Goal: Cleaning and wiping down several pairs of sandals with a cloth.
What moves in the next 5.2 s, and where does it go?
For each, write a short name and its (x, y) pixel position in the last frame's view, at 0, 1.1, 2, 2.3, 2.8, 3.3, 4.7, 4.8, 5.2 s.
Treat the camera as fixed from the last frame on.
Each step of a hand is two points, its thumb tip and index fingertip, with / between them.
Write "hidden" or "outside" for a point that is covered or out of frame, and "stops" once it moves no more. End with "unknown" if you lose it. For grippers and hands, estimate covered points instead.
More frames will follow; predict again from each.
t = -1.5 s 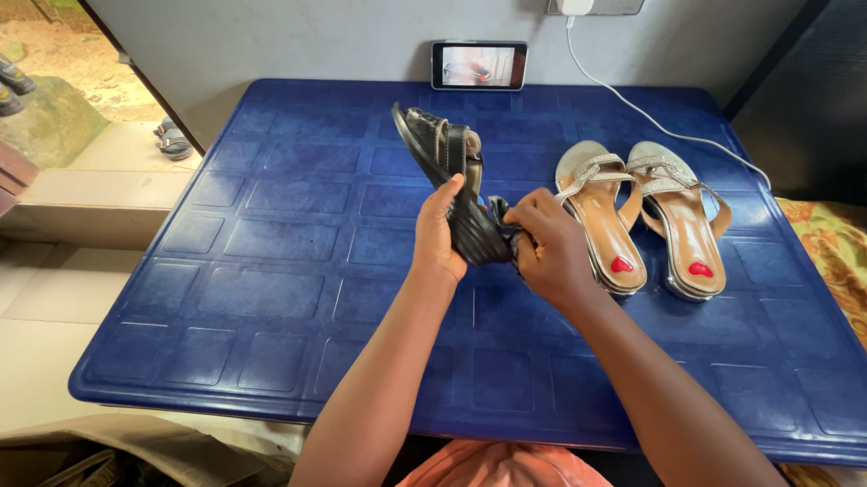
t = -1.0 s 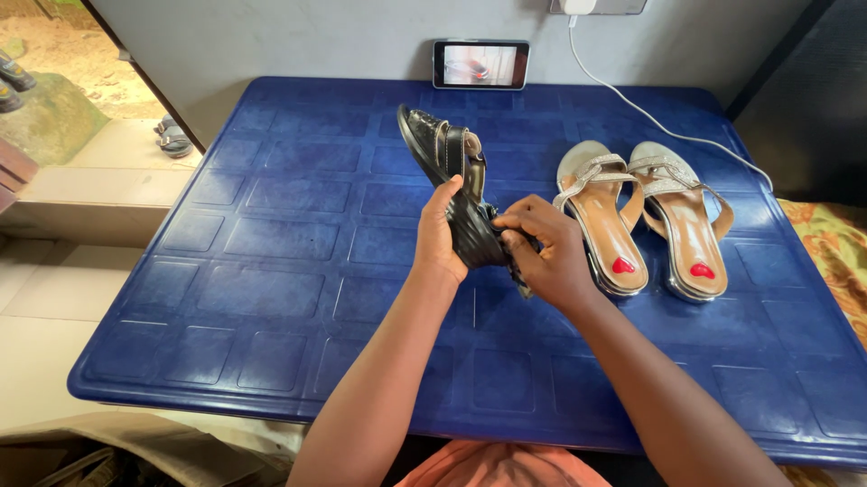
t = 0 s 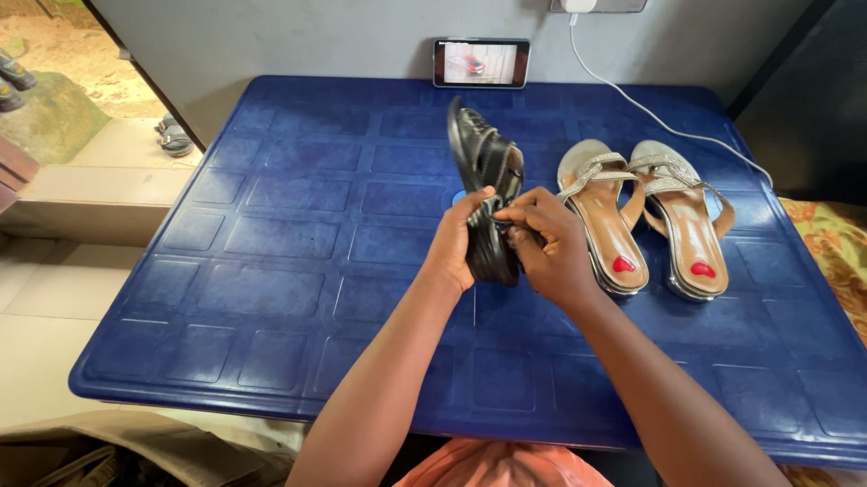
black buckled sandal: (489, 185) (494, 191) (484, 192) (468, 192) (479, 195) (471, 200) (489, 205) (486, 203) (480, 202)
dark striped cloth: (501, 221) (518, 236) (509, 233) (517, 241) (532, 240) (524, 247) (529, 236) (526, 236) (522, 241)
left hand: (485, 188)/(503, 200) (495, 190)/(495, 193) (494, 188)/(488, 190) (469, 186)/(461, 188) (478, 193)/(484, 189) (466, 195)/(475, 193) (489, 199)/(499, 200) (485, 199)/(495, 200) (482, 196)/(490, 197)
right hand: (518, 234)/(498, 219) (517, 226)/(511, 212) (514, 234)/(504, 217) (510, 232)/(506, 219) (528, 215)/(526, 205) (514, 231)/(511, 217) (525, 221)/(526, 208) (521, 227)/(522, 214) (512, 233)/(514, 220)

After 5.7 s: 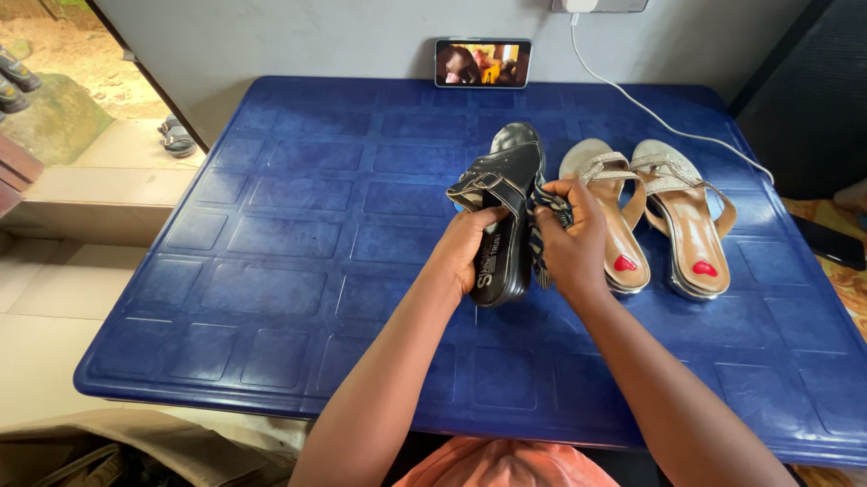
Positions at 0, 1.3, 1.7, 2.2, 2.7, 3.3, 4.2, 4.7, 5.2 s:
dark striped cloth: (545, 225) (558, 222) (570, 217) (560, 219) (566, 215) (567, 214) (578, 214) (566, 214) (557, 213)
left hand: (506, 206)/(515, 206) (516, 215)/(522, 207) (522, 225)/(524, 207) (516, 221)/(520, 205) (519, 227)/(521, 206) (519, 224)/(523, 204) (524, 230)/(528, 209) (520, 227)/(522, 209) (516, 221)/(521, 206)
right hand: (538, 207)/(542, 193) (563, 194)/(566, 177) (576, 189)/(578, 173) (562, 194)/(560, 173) (571, 184)/(571, 162) (572, 188)/(574, 157) (585, 181)/(584, 154) (571, 187)/(573, 157) (563, 192)/(565, 159)

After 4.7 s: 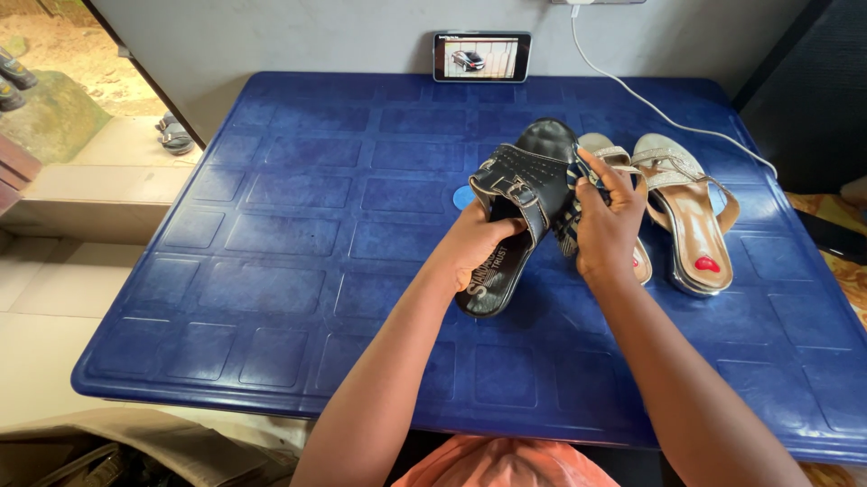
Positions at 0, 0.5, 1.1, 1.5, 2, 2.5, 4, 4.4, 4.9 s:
black buckled sandal: (516, 215) (512, 212) (512, 212) (510, 211) (504, 209) (493, 206) stops
dark striped cloth: (570, 210) (562, 209) (563, 211) (558, 214) (545, 221) (524, 226) stops
left hand: (524, 223)/(526, 205) (520, 217)/(526, 202) (522, 217)/(527, 203) (521, 214)/(525, 202) (511, 208)/(511, 194) (498, 198)/(503, 196) (499, 199)/(505, 198) (496, 198)/(501, 197) (495, 198)/(499, 194)
right hand: (576, 183)/(578, 153) (568, 188)/(570, 155) (570, 188)/(571, 155) (562, 195)/(565, 159) (547, 202)/(549, 164) (527, 214)/(523, 181) (530, 214)/(527, 197) (524, 219)/(523, 203) (524, 221)/(522, 207)

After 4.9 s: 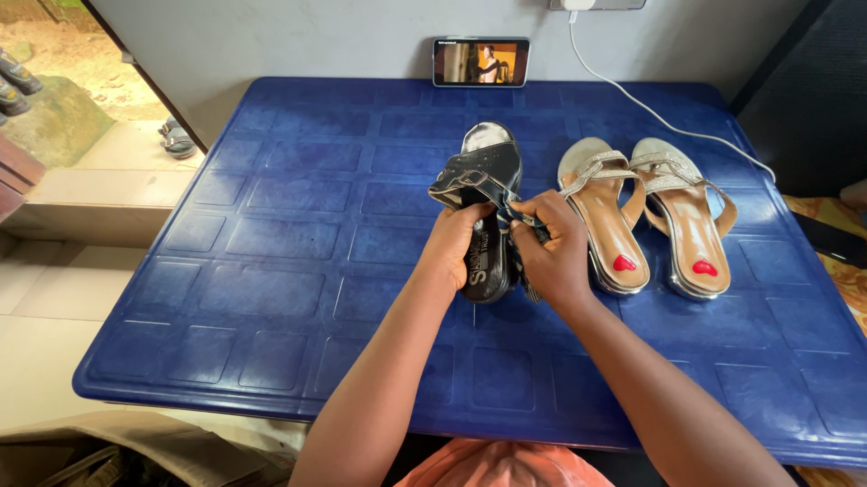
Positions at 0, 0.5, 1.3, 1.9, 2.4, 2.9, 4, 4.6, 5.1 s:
black buckled sandal: (484, 208) (486, 210) (487, 210) (485, 209) (484, 209) (479, 207) (477, 207) (467, 205) (447, 201)
left hand: (489, 202)/(493, 198) (492, 203)/(497, 203) (493, 203)/(498, 203) (491, 202)/(495, 200) (489, 200)/(493, 198) (484, 199)/(490, 196) (480, 199)/(487, 196) (470, 195)/(479, 194) (448, 191)/(458, 188)
right hand: (517, 225)/(515, 211) (521, 220)/(521, 206) (521, 220)/(521, 207) (520, 221)/(521, 209) (519, 221)/(520, 209) (513, 228)/(511, 212) (510, 228)/(508, 214) (507, 232)/(501, 219) (497, 243)/(492, 224)

